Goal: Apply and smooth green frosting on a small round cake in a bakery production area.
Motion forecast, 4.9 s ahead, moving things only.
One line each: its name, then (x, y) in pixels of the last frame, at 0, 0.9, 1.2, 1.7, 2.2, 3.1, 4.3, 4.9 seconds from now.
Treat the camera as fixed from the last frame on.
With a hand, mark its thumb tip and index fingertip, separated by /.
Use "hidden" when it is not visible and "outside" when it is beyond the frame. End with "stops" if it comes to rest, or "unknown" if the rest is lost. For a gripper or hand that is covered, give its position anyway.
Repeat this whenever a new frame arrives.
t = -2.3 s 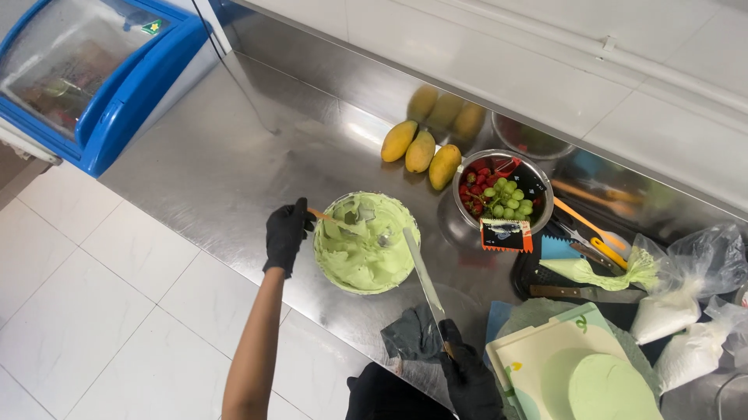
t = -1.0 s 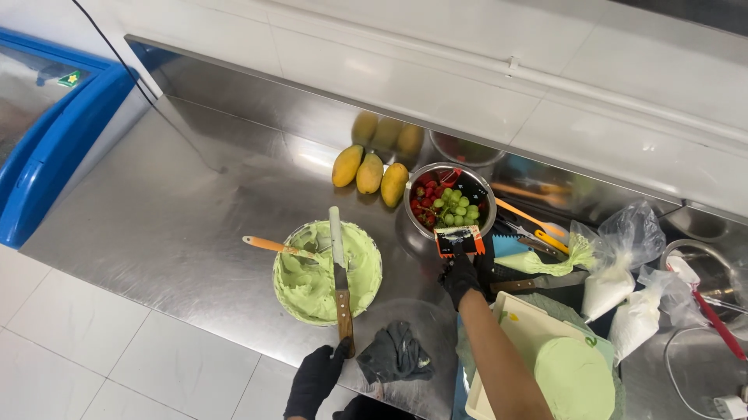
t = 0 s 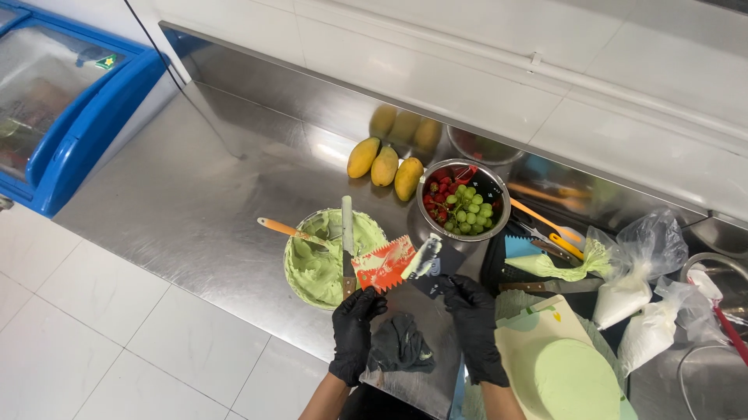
orange serrated cake scraper: (383, 265) (414, 296) (411, 299) (419, 328) (428, 365) (387, 357) (313, 277) outside
black plastic playing card: (435, 264) (470, 282) (468, 297) (433, 297) (488, 335) (406, 344) (363, 256) (354, 263)
left hand: (369, 298)/(376, 291) (382, 321)/(391, 316) (375, 324)/(385, 317) (396, 339)/(403, 331) (369, 333)/(385, 322) (359, 321)/(385, 304) (297, 305)/(306, 302) (440, 325)/(451, 310)
right hand: (445, 292)/(445, 281) (482, 306)/(483, 292) (483, 316)/(485, 306) (461, 316)/(462, 302) (523, 340)/(515, 327) (434, 344)/(431, 334) (366, 265)/(373, 282) outside

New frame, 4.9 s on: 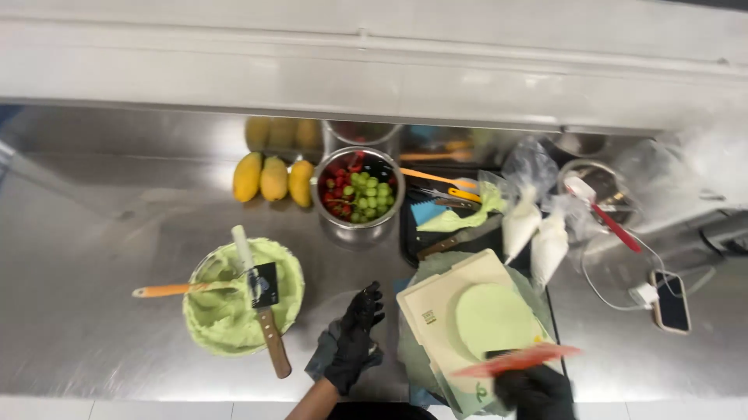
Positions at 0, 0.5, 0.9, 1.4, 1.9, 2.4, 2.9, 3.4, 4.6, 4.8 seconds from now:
orange serrated cake scraper: (517, 360) (539, 361) (521, 365) (518, 370) (518, 372) (515, 371) (514, 370) stops
green frosted cake on square board and turntable: (494, 322) (484, 321) (510, 319) (498, 322) (495, 322) (496, 321) (496, 322) (494, 319) (486, 314) (487, 315)
left hand: (365, 309)/(372, 290) (381, 321)/(402, 330) (386, 296)/(414, 307) (379, 312)/(388, 335) (382, 314)/(407, 326) (381, 307)/(408, 317) (378, 303)/(408, 311) (386, 313)/(414, 321) (396, 334)/(391, 323) (405, 343)/(406, 335)
right hand: (524, 365)/(515, 357) (531, 390)/(535, 389) (510, 385)/(519, 385) (504, 391)/(512, 389) (504, 393)/(510, 392) (502, 389)/(508, 390) (501, 392)/(506, 388) (497, 388)/(504, 389) stops

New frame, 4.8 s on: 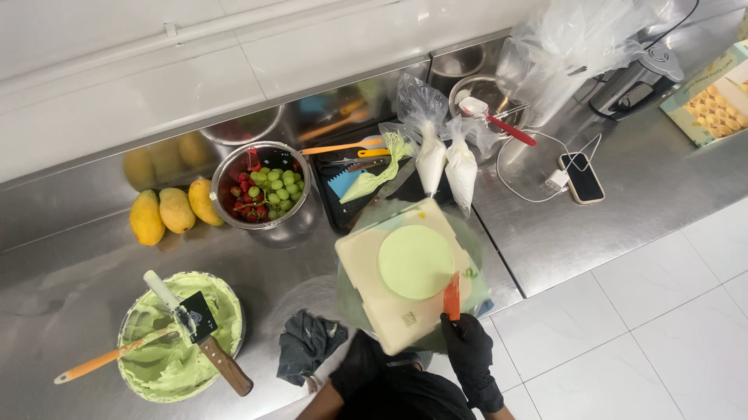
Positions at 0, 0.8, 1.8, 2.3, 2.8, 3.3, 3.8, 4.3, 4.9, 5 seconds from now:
orange serrated cake scraper: (452, 297) (454, 302) (454, 302) (455, 302) (464, 304) (536, 288) (427, 287) (439, 264) (420, 275) (447, 259)
green frosted cake on square board and turntable: (416, 262) (420, 264) (421, 264) (420, 264) (422, 266) (420, 268) (421, 269) stops
left hand: (360, 317)/(362, 309) (334, 293)/(370, 292) (319, 292)/(352, 290) (326, 299)/(344, 306) (324, 299)/(356, 288) (377, 356)/(382, 330) (327, 310)/(358, 306) (336, 334)/(363, 324) (368, 338)/(360, 330) (367, 336)/(358, 324)
right hand: (443, 319)/(450, 318) (443, 325)/(449, 326) (445, 323)/(452, 324) (447, 325)/(452, 324) (461, 325)/(469, 325) (566, 307)/(567, 289) (438, 274)/(445, 266) (451, 253)/(462, 250) (432, 262)/(441, 257) (455, 246)/(464, 245)

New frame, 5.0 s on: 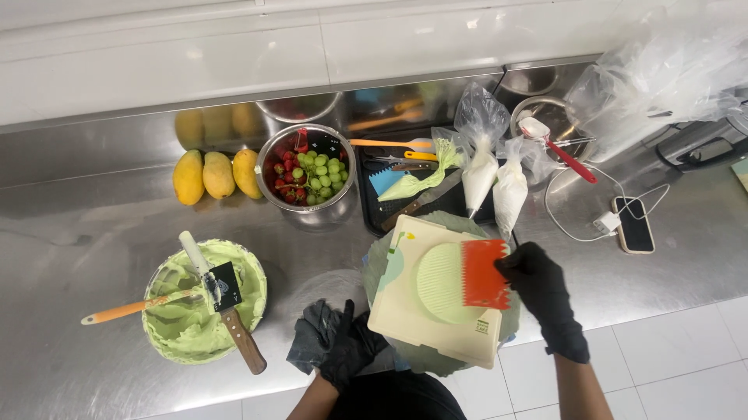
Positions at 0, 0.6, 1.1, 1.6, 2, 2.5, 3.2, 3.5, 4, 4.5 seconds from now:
orange serrated cake scraper: (484, 274) (463, 283) (447, 289) (469, 281) (458, 278) (489, 281) (458, 284) (493, 317) (468, 322) (475, 320)
left hand: (384, 332)/(376, 318) (370, 315)/(384, 323) (352, 304)/(373, 312) (355, 303)/(375, 321) (342, 290)/(367, 307) (359, 312)/(373, 320) (340, 290)/(370, 297) (338, 286)/(374, 290) (368, 291)/(365, 274) (377, 327)/(376, 306)
right hand: (495, 264)/(504, 264) (483, 271)/(493, 271) (466, 279)/(476, 276) (483, 273)/(494, 271) (472, 269)/(484, 271) (498, 271)/(509, 270) (472, 274)/(485, 275) (518, 304)/(525, 307) (484, 317)/(493, 316) (493, 314)/(502, 315)

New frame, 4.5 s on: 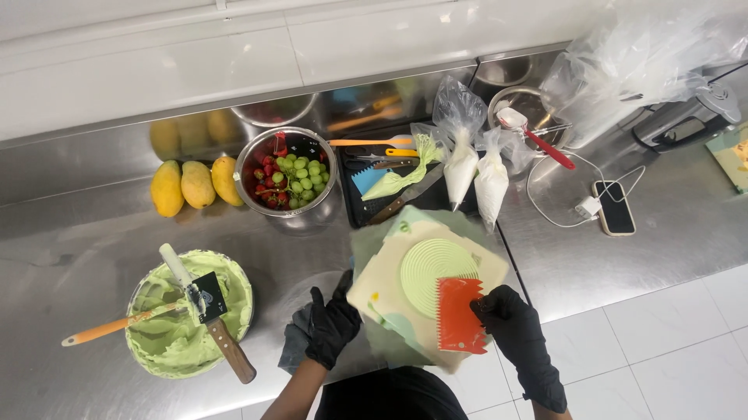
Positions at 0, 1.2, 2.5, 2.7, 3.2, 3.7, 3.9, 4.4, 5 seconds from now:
orange serrated cake scraper: (460, 315) (463, 311) (260, 290) (251, 291) (250, 297) stops
black plastic playing card: (207, 297) (207, 297) (207, 297) (207, 297) (205, 297) (160, 275) (166, 302) (180, 302) (233, 258)
green frosted cake on square board and turntable: (438, 278) (431, 275) (296, 311) stops
left hand: (365, 328)/(363, 307) (317, 286)/(347, 273) (345, 312)/(368, 301) (334, 308)/(359, 296) (289, 342)/(316, 324) (219, 359)/(264, 349) (228, 353)/(269, 356) (236, 351)/(274, 355) (233, 374)/(279, 369)
right hand: (477, 308)/(486, 308) (479, 305)/(488, 305) (270, 277)/(280, 272) (259, 276)/(267, 267) (205, 293)/(212, 276) (174, 280)/(163, 264) (186, 296)/(167, 301) (185, 290)/(186, 286) (240, 246)/(247, 244)

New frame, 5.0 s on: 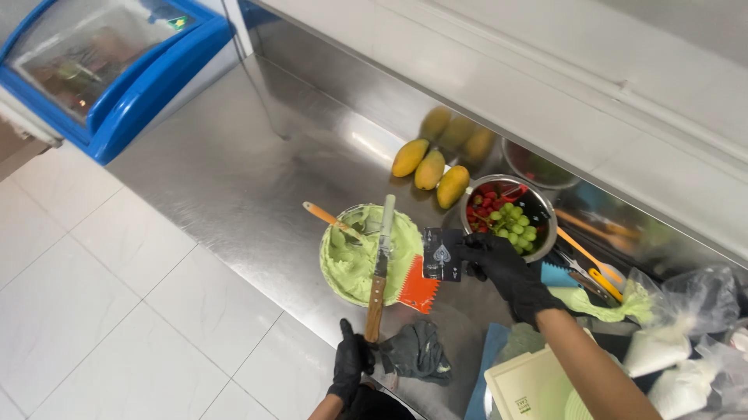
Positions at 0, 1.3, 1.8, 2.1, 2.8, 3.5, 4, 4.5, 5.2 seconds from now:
black plastic playing card: (443, 254) outside outside outside outside outside outside outside outside
green frosted cake on square board and turntable: (573, 394) outside outside outside outside outside outside outside outside
left hand: (347, 324)/(375, 352) (451, 335)/(474, 357) (462, 328)/(485, 347) (463, 323)/(490, 341) (452, 318)/(481, 337) (465, 320)/(481, 344) (460, 340)/(474, 361) (460, 337)/(485, 361) (469, 368)/(467, 350)
right hand: (459, 252)/(461, 253) outside outside outside outside outside outside outside outside

